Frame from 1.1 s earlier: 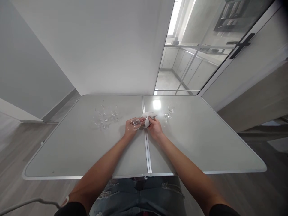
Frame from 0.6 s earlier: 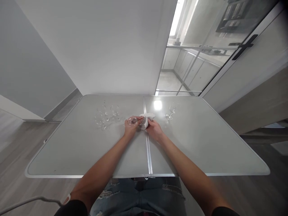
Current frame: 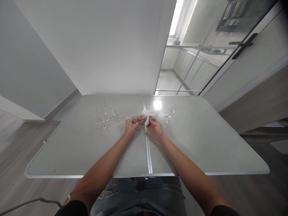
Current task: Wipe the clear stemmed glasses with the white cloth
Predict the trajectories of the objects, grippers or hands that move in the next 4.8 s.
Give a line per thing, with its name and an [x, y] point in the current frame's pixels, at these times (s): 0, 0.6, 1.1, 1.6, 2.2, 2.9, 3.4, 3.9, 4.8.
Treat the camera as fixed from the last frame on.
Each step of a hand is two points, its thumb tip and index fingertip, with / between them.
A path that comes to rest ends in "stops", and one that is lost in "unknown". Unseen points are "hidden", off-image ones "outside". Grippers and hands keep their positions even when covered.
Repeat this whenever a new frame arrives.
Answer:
white cloth: [147, 118] [145, 120] [145, 120] [148, 117] [145, 123] [149, 120] [147, 123] [161, 121] [179, 117]
clear stemmed glass: [134, 122] [133, 120] [133, 120] [136, 118] [138, 115] [137, 114] [140, 117] [157, 115] [181, 111]
left hand: [142, 120]/[140, 120] [141, 119]/[139, 119] [141, 119]/[139, 119] [144, 120]/[141, 118] [142, 120]/[138, 114] [141, 118]/[136, 112] [142, 120]/[138, 113] [144, 122]/[145, 121] [143, 135]/[147, 139]
right hand: [148, 118]/[145, 116] [146, 119]/[143, 117] [147, 119]/[144, 117] [147, 119]/[145, 118] [142, 121]/[142, 126] [147, 124]/[148, 121] [143, 125]/[145, 124] unknown

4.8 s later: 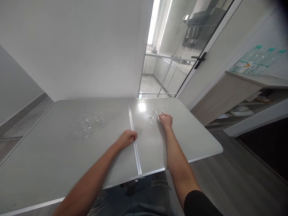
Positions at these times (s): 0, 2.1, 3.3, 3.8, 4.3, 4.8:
white cloth: [161, 118] [161, 121] hidden [144, 136] [136, 135] [127, 133]
clear stemmed glass: [82, 131] [82, 131] [82, 131] [86, 132] [119, 134] [119, 135]
left hand: [131, 139]/[134, 142] [191, 184]/[195, 196] [87, 137]/[72, 138] [95, 133]/[83, 128] [125, 137]/[119, 132] [123, 137]/[119, 133]

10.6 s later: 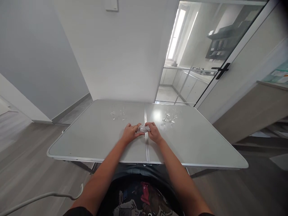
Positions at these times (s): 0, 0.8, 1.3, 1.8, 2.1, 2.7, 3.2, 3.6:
white cloth: [144, 128] [147, 127] [145, 122] [142, 121] [141, 120] [142, 127] [145, 120] [141, 124]
clear stemmed glass: [142, 129] [143, 128] [144, 126] [141, 124] [140, 122] [141, 131] [141, 124] [140, 127]
left hand: [143, 133]/[141, 124] [143, 131]/[140, 128] [142, 130]/[140, 131] [139, 127]/[139, 129] [136, 124]/[136, 128] [143, 136]/[139, 134] [137, 125]/[136, 131] [139, 129]/[137, 130]
right hand: [149, 132]/[145, 127] [151, 130]/[151, 123] [152, 127]/[151, 124] [149, 121]/[144, 121] [141, 129]/[139, 120] [147, 126]/[144, 127] [148, 123]/[143, 119] [141, 130]/[138, 124]

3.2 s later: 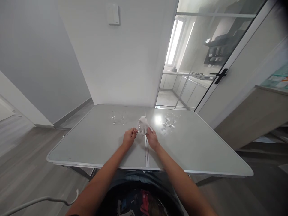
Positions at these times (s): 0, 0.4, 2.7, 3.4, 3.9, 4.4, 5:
white cloth: [144, 124] [141, 129] [137, 131] [148, 131] [142, 131] [143, 135] [142, 132]
clear stemmed glass: [141, 129] [140, 131] hidden [146, 132] [140, 132] [135, 130] [134, 130]
left hand: [137, 130]/[136, 135] [139, 133]/[137, 135] [136, 134]/[136, 132] [141, 134]/[140, 134] [138, 136]/[139, 139] [136, 129]/[134, 125] [140, 131]/[134, 124]
right hand: [148, 127]/[143, 124] [141, 135]/[138, 128] [137, 139]/[133, 130] [151, 125]/[147, 127] [141, 132]/[139, 131] [142, 132]/[141, 135] [139, 135]/[140, 133]

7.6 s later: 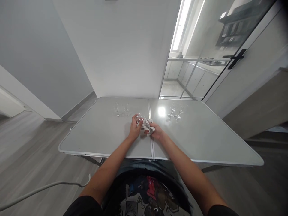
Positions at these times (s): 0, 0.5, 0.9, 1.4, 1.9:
white cloth: [148, 127] [147, 122] [150, 120] [153, 120] [149, 124]
clear stemmed glass: [140, 121] [139, 120] [137, 119] [140, 123] [141, 130]
left hand: [142, 120]/[138, 115] [143, 121]/[137, 114] [142, 122]/[134, 113] [146, 127]/[138, 117] [147, 127]/[146, 124]
right hand: [146, 122]/[144, 125] [143, 125]/[143, 124] [150, 120]/[149, 118] [155, 119]/[155, 119] [150, 120]/[147, 120]

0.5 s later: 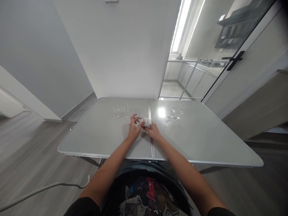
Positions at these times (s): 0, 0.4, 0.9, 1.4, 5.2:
white cloth: [147, 123] [150, 121] [153, 121] [148, 125] hidden
clear stemmed glass: [139, 121] [137, 120] [140, 123] [141, 131] [139, 129]
left hand: [143, 122]/[137, 115] [142, 123]/[133, 114] [146, 128]/[138, 118] [147, 128]/[146, 125] [145, 126]/[145, 124]
right hand: [143, 126]/[143, 124] [150, 121]/[149, 119] [155, 120]/[155, 120] [150, 121]/[146, 121] unknown

